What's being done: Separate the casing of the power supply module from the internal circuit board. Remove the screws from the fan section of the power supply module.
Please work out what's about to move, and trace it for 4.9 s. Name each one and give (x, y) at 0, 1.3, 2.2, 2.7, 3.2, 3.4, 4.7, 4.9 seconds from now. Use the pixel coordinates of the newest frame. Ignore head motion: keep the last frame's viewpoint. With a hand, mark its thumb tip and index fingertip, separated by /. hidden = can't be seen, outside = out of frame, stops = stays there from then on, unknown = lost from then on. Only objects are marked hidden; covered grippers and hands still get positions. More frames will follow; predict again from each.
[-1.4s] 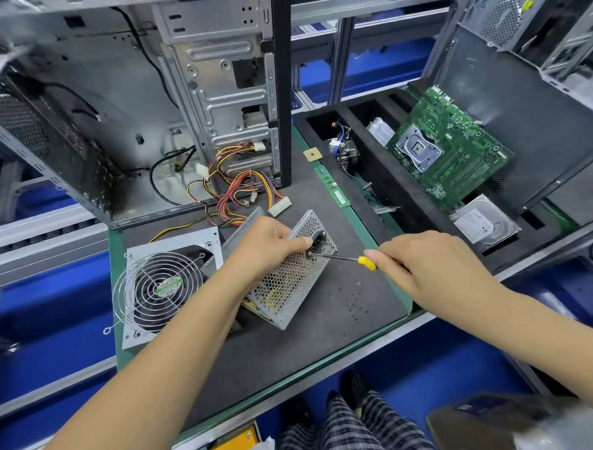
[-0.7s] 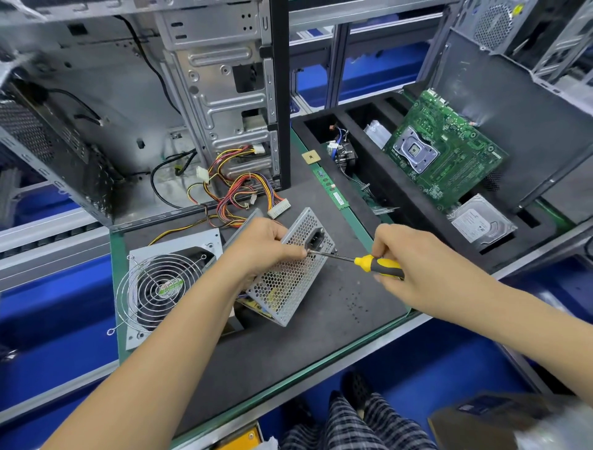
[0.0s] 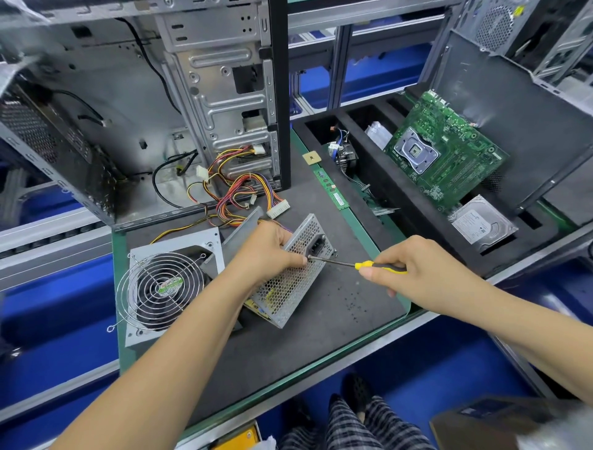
yellow-handled screwdriver: (364, 266) (303, 215) (220, 251) (281, 311) (285, 284) (274, 262) (229, 247) (228, 248)
power supply base with circuit board: (284, 275) (270, 274) (262, 278) (263, 269) (274, 249) (271, 242) stops
power supply cover with fan and wire grille: (170, 287) (170, 287) (166, 288) (167, 291) (195, 298) stops
left hand: (304, 262)/(299, 263) (242, 264)/(236, 259) (143, 278)/(154, 281) (129, 287)/(145, 293) (154, 293)/(174, 304) (152, 292)/(175, 293) (161, 287)/(176, 290) (145, 280)/(176, 284)
right hand: (360, 265)/(386, 285) (287, 230)/(321, 233) (207, 267)/(221, 273) (313, 319)/(297, 302) (319, 299)/(298, 285) (260, 270)/(260, 266) (212, 275)/(224, 271) (215, 275)/(224, 273)

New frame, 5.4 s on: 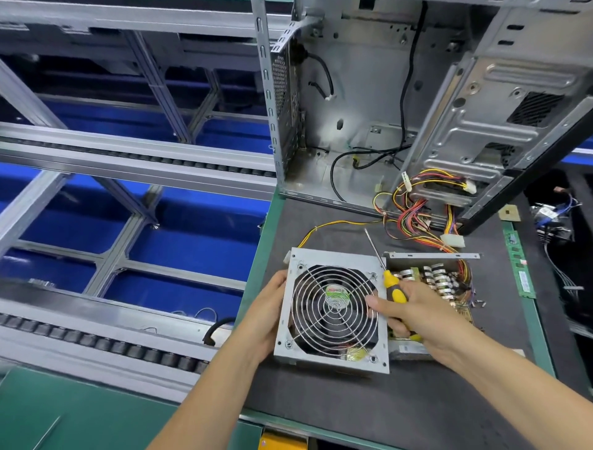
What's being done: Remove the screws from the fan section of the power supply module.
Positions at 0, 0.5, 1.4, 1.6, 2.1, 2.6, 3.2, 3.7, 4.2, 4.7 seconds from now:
yellow-handled screwdriver: (389, 278) (389, 278) (383, 283) (384, 287) (380, 290) (379, 296) (379, 305) stops
left hand: (306, 278)/(307, 279) (313, 281)/(322, 279) (285, 260)/(319, 272) (288, 260)/(317, 273) (283, 251)/(310, 262) (288, 250)/(317, 265) (291, 250)/(318, 265) (287, 250)/(321, 264) (280, 247)/(312, 255) (285, 250)/(326, 263)
right hand: (365, 298)/(375, 306) (364, 300)/(364, 301) (364, 295)/(377, 281) (364, 297)/(374, 296) (360, 303)/(374, 313) (364, 328)/(387, 320) (370, 345)/(388, 321) (365, 334)/(374, 319) (365, 342)/(392, 318) (362, 332)/(386, 316)

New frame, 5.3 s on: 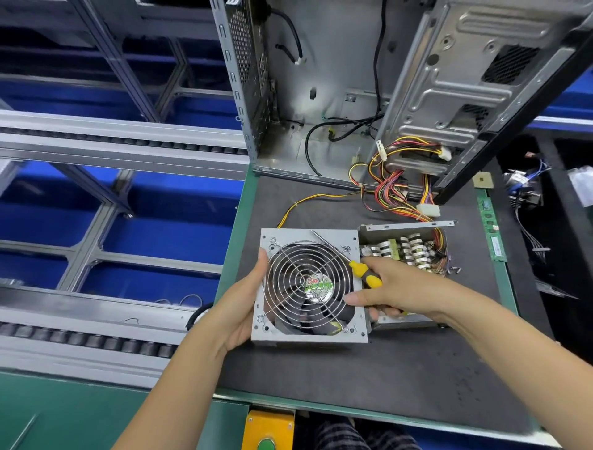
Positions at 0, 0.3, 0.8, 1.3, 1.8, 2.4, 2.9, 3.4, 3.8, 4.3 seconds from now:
yellow-handled screwdriver: (358, 268) (358, 271) (357, 273) (354, 270) (352, 271) (357, 268) (306, 280) (299, 273) (297, 275) (297, 278)
left hand: (269, 250)/(297, 264) (276, 251)/(298, 265) (273, 248)/(285, 252) (278, 254)/(287, 252) (277, 255)/(285, 248) (280, 259)/(291, 252) (277, 253)/(294, 259) (268, 243)/(288, 249) (267, 244)/(289, 249) (265, 245)/(294, 253)
right hand: (340, 299)/(352, 286) (341, 300)/(361, 290) (341, 296)/(365, 298) (333, 285)/(357, 290) (334, 283)/(347, 286) (337, 278)/(343, 280) (292, 309)/(289, 266) (299, 297)/(285, 270) (305, 300)/(288, 275) (308, 299)/(283, 274)

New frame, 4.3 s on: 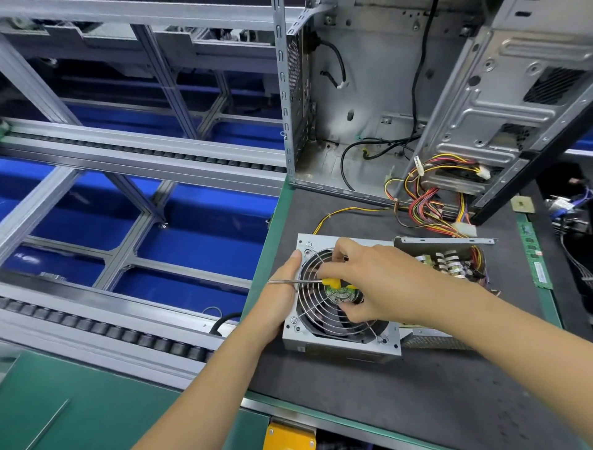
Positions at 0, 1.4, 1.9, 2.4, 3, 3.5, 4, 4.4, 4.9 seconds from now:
yellow-handled screwdriver: (331, 283) (337, 292) (359, 287) (415, 256) (406, 260) stops
right hand: (341, 304)/(317, 278) (344, 308)/(328, 291) (354, 300)/(334, 276) (396, 263)/(388, 274) (384, 271)/(376, 269) (385, 270)/(377, 263) (384, 268)/(383, 274) stops

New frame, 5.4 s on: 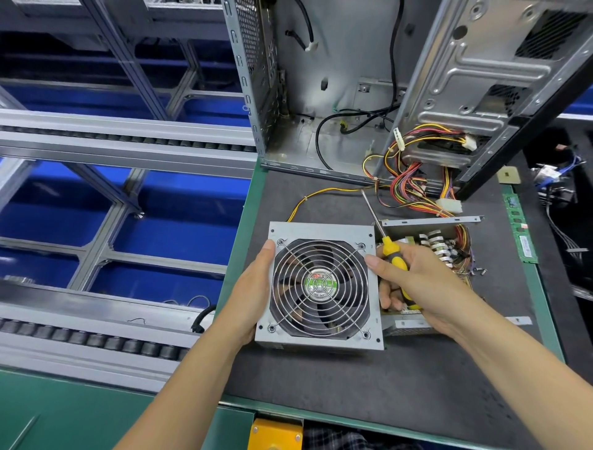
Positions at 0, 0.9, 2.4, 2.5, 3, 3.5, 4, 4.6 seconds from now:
yellow-handled screwdriver: (390, 246) (486, 240) (500, 268) (495, 267) (493, 273) (514, 259) (386, 319) (378, 335)
power supply base with circuit board: (432, 276) (468, 292) (439, 282) (439, 283) (437, 281) (438, 295) stops
power supply cover with fan and wire grille: (321, 284) (315, 286) (308, 283) (309, 282) (317, 283) stops
left hand: (269, 237)/(297, 254) (271, 241)/(296, 257) (276, 244)/(294, 251) (276, 245)/(295, 252) (283, 245)/(305, 254) (282, 241)/(306, 250) (281, 240)/(306, 251) (283, 241)/(311, 259)
right hand: (363, 257)/(365, 264) (454, 251)/(457, 260) (478, 275)/(476, 264) (475, 272)/(473, 265) (475, 279)/(482, 279) (488, 265)/(489, 259) (367, 331)/(378, 329) (373, 341)/(378, 340)

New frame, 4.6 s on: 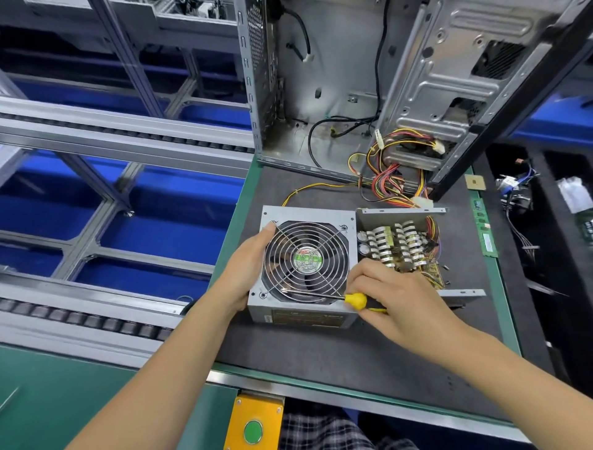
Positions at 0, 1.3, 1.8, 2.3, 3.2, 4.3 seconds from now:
yellow-handled screwdriver: (355, 301) (405, 273) (395, 275) (375, 284) (372, 298) (376, 287)
left hand: (275, 222)/(299, 238) (292, 236)/(298, 237) stops
right hand: (351, 307)/(354, 305) (398, 276)/(395, 266) (382, 269)/(369, 264) (389, 258)/(389, 251) (408, 250)/(386, 268) (407, 247)/(389, 250)

